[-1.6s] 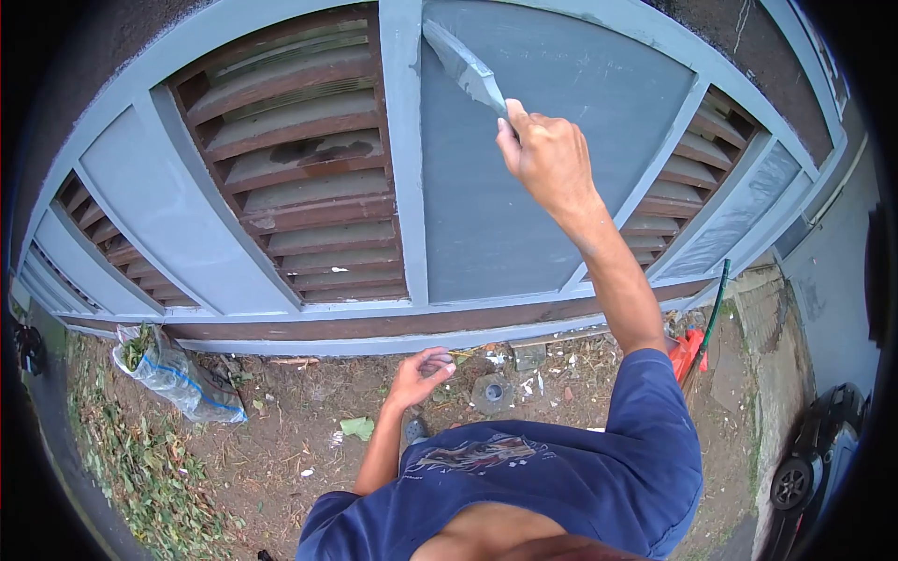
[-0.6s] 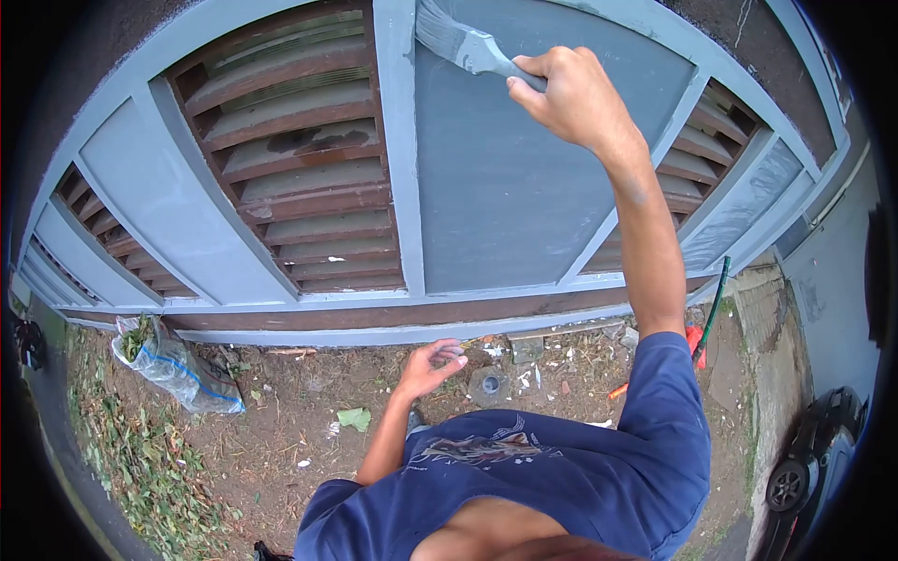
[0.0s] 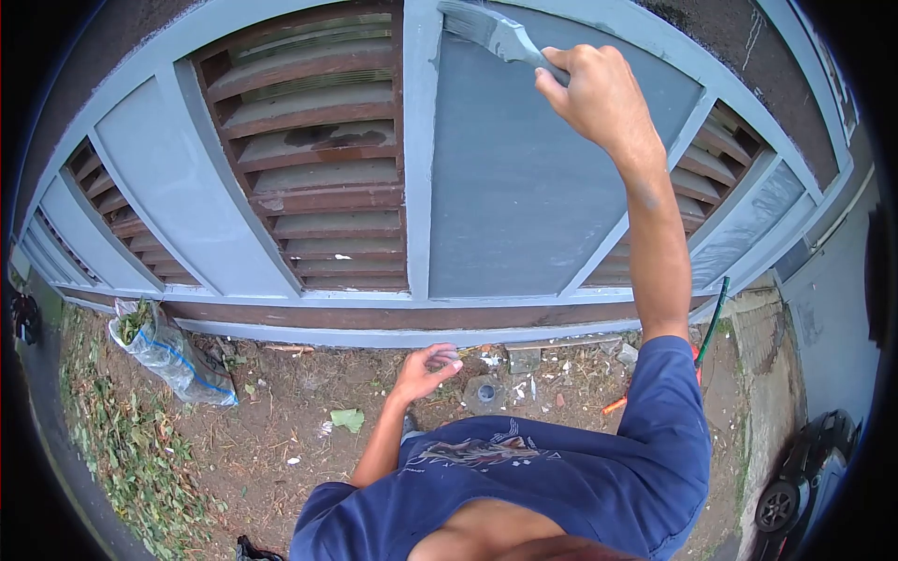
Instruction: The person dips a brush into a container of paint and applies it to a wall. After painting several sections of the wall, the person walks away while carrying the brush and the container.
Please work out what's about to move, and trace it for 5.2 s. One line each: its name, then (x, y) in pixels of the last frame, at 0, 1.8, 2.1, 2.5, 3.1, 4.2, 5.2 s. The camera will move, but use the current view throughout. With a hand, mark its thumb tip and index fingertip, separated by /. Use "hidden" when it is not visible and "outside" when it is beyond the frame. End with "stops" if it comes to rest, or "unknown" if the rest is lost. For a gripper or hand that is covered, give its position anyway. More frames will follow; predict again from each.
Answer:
gray paintbrush: (508, 39) hidden (453, 69) (465, 68) (457, 64) (454, 65) (494, 90)

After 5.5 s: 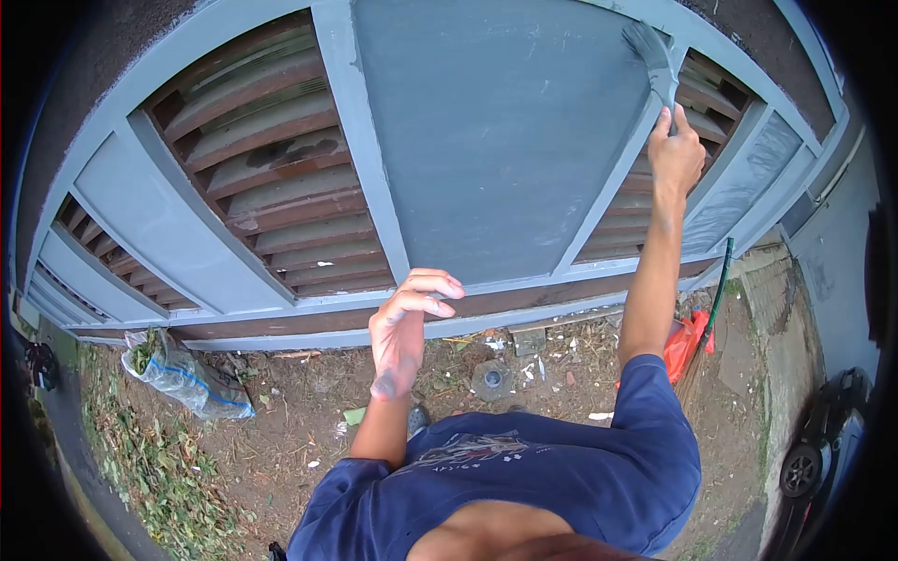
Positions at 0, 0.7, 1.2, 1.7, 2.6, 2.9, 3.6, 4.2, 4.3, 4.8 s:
gray paintbrush: (661, 80) (504, 57) (419, 82) (668, 98) (621, 175) (598, 109) (588, 89) (584, 118) (628, 106) (531, 117)
left hand: (359, 408)/(444, 313) (325, 384)/(406, 305) (374, 371)/(450, 299) (424, 345)/(502, 294) (510, 353)/(563, 315) (438, 365)/(481, 306) (520, 324)/(532, 286) (539, 322)/(546, 285) (527, 323)/(534, 287) (484, 334)/(500, 298)
right hand: (661, 109)/(668, 103) (522, 102)/(529, 85) (450, 128)/(460, 107) (658, 132)/(665, 126) (605, 214)/(607, 211) (606, 143)/(583, 148) (592, 123)/(601, 120) (594, 151)/(602, 150) (631, 140)/(637, 140) (543, 156)/(553, 146)

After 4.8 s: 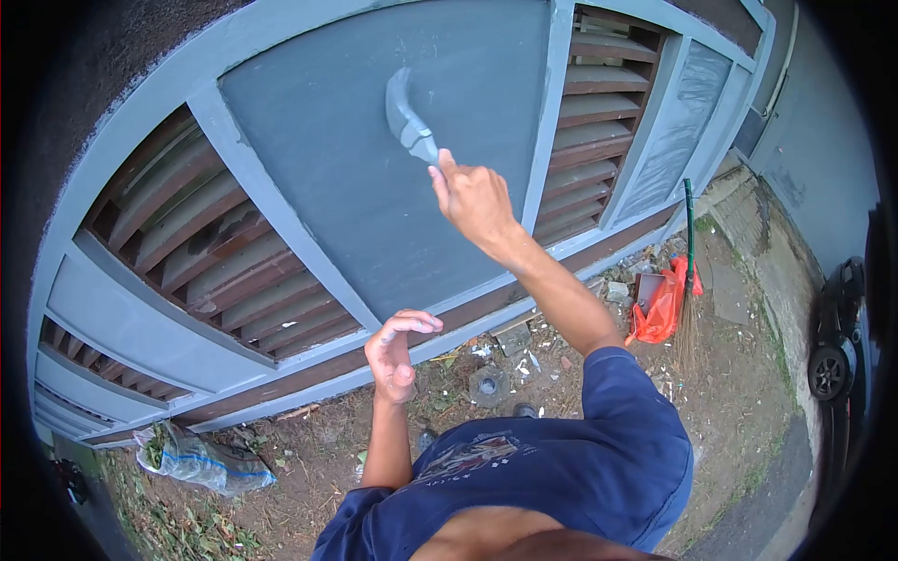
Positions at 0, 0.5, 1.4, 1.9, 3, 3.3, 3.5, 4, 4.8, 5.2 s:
gray paintbrush: (415, 136) (524, 64) (433, 64) (454, 57) (540, 353) (508, 332) (498, 333) (518, 349) (499, 328) (514, 335)
left hand: (410, 373)/(427, 329) (357, 387)/(384, 339) (390, 400)/(417, 348) (364, 403)/(391, 354) (465, 389)/(505, 353) (426, 374)/(467, 348) (405, 363)/(448, 348) (445, 356)/(475, 339) (428, 350)/(451, 330) (445, 341)/(468, 327)
right hand: (438, 172)/(447, 157) (524, 94)/(535, 96) (450, 99)/(460, 91) (454, 98)/(468, 101) (528, 367)/(523, 374) (501, 359)/(498, 362) (490, 358)/(488, 361) (508, 370)/(505, 378) (491, 352)/(488, 355) (507, 359)/(503, 362)

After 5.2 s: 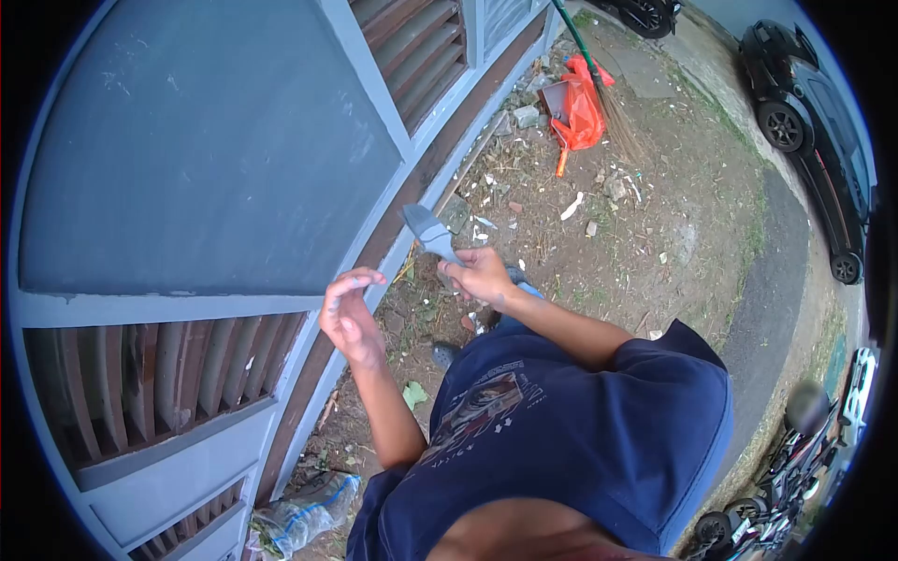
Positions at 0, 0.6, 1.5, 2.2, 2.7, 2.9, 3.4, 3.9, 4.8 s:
gray paintbrush: (434, 236) (524, 201) (554, 192) (529, 257) (535, 251) (534, 246) (532, 233) (558, 227) (736, 288)
small gray paint cup: (457, 272) (457, 272) (457, 272) (457, 272) (457, 269) (457, 268) (459, 270) (481, 282) (610, 189)
left hand: (342, 324)/(363, 280) (443, 287)/(447, 293) (483, 289)/(477, 294) (455, 284)/(454, 292) (452, 276)/(451, 285) (451, 275)/(449, 282) (455, 279)/(452, 282) (471, 292)/(467, 294) (609, 185)/(603, 181)
right hand: (441, 265)/(440, 269) (527, 222)/(526, 229) (553, 212)/(552, 218) (532, 268)/(532, 272) (538, 261)/(539, 265) (539, 256)/(540, 261) (536, 244)/(537, 249) (558, 244)/(559, 248) (727, 292)/(722, 298)

